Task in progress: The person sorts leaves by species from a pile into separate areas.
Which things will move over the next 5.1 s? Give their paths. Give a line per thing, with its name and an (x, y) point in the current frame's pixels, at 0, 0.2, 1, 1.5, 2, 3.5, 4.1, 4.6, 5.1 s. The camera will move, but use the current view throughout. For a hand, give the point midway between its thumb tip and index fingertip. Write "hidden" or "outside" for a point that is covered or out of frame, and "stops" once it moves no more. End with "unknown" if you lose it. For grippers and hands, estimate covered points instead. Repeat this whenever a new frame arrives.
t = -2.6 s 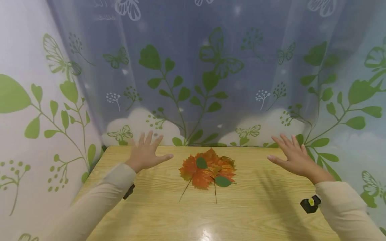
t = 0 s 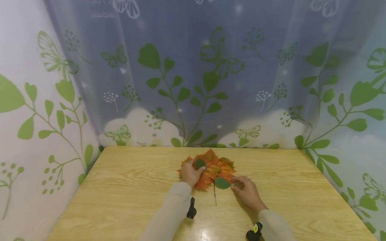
small green leaf: (200, 163) (200, 164) (198, 164) (200, 165) (201, 166) (206, 161) (203, 154) (181, 159) (157, 170)
left hand: (200, 161) (200, 162) (200, 162) (202, 167) (200, 163) (203, 162) (200, 155) (180, 160) (155, 170)

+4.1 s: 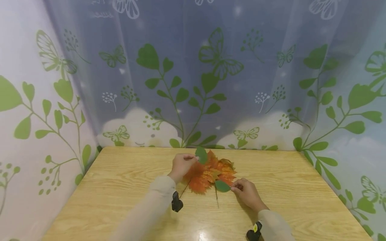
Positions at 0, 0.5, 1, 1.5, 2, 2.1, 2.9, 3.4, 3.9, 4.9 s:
small green leaf: (201, 155) (179, 160) (155, 170) (135, 180) stops
small green leaf: (223, 186) (222, 186) (222, 186) (222, 186) (223, 186) (223, 186) (222, 186) (225, 181) (225, 171) (213, 164)
left hand: (198, 156) (178, 160) (154, 170) (135, 179) stops
right hand: (230, 185) (229, 185) (230, 184) (229, 184) (229, 184) (229, 184) (229, 185) (234, 182) (230, 177) (214, 172)

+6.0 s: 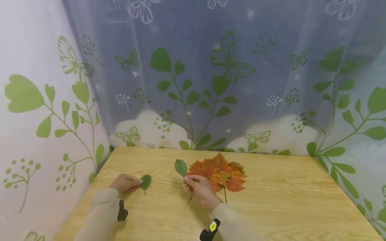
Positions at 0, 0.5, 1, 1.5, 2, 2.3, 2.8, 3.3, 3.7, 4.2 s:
small green leaf: (181, 167) (165, 172) (156, 176) (154, 180) stops
right hand: (185, 175) (170, 179) (161, 181) (159, 185) (158, 186) (158, 187) (158, 187) (163, 178) (185, 166) (217, 170)

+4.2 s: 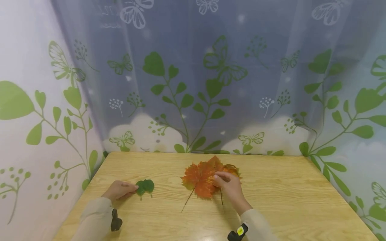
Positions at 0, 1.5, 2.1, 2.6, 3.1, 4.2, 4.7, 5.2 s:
left hand: (140, 186) (140, 186) (140, 186) (140, 186) (140, 186) (137, 184) (158, 165) (185, 171)
right hand: (213, 172) (235, 179) stops

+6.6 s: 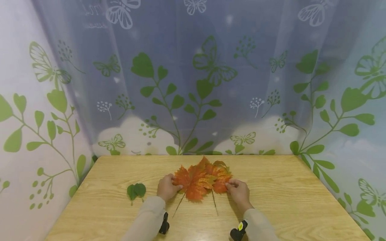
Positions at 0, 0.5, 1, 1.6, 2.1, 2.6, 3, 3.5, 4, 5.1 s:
large orange maple leaf: (217, 176) (217, 176) (218, 176) (220, 178) (223, 177) (225, 171) (233, 163) (262, 171) (266, 185) (266, 184)
right hand: (225, 180) (224, 180) (225, 180) (228, 182) (231, 179) (233, 171) (242, 163) (271, 174) (279, 188) (281, 187)

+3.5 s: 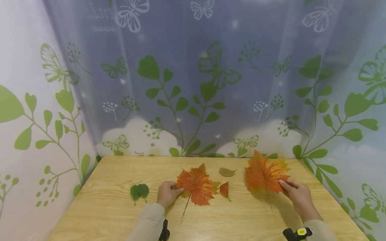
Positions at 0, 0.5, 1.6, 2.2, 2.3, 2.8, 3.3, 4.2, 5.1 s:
large orange maple leaf: (265, 174) (269, 188) (269, 188) (269, 188) (269, 188) (269, 188) (268, 188) (269, 187) (279, 189)
large orange maple leaf: (196, 185) (196, 184) (196, 185) (196, 184) (196, 184) (196, 184) (197, 183) (225, 161) (266, 179)
left hand: (180, 187) (181, 187) (182, 185) (186, 188) (186, 188) (190, 191) (191, 197) (214, 179) (265, 199)
right hand: (274, 177) (282, 191) stops

